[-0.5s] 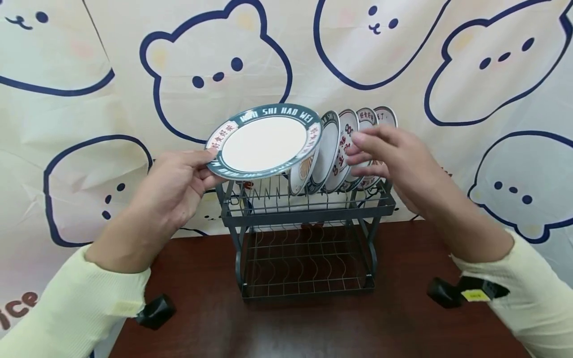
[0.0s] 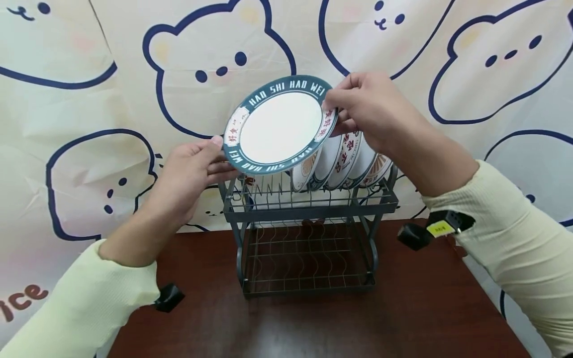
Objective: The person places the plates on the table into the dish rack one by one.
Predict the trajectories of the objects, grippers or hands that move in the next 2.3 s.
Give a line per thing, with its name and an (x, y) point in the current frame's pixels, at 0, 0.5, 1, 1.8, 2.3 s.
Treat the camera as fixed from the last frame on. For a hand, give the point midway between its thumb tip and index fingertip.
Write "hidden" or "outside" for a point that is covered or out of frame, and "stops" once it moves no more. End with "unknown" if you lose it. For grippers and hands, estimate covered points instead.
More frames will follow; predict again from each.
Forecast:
white plate with teal lettered rim: (279, 125) (303, 118) (292, 142) (287, 154) (286, 156)
left hand: (224, 142) (263, 198) unknown
right hand: (319, 105) (313, 76) (286, 90) (277, 107) (282, 111)

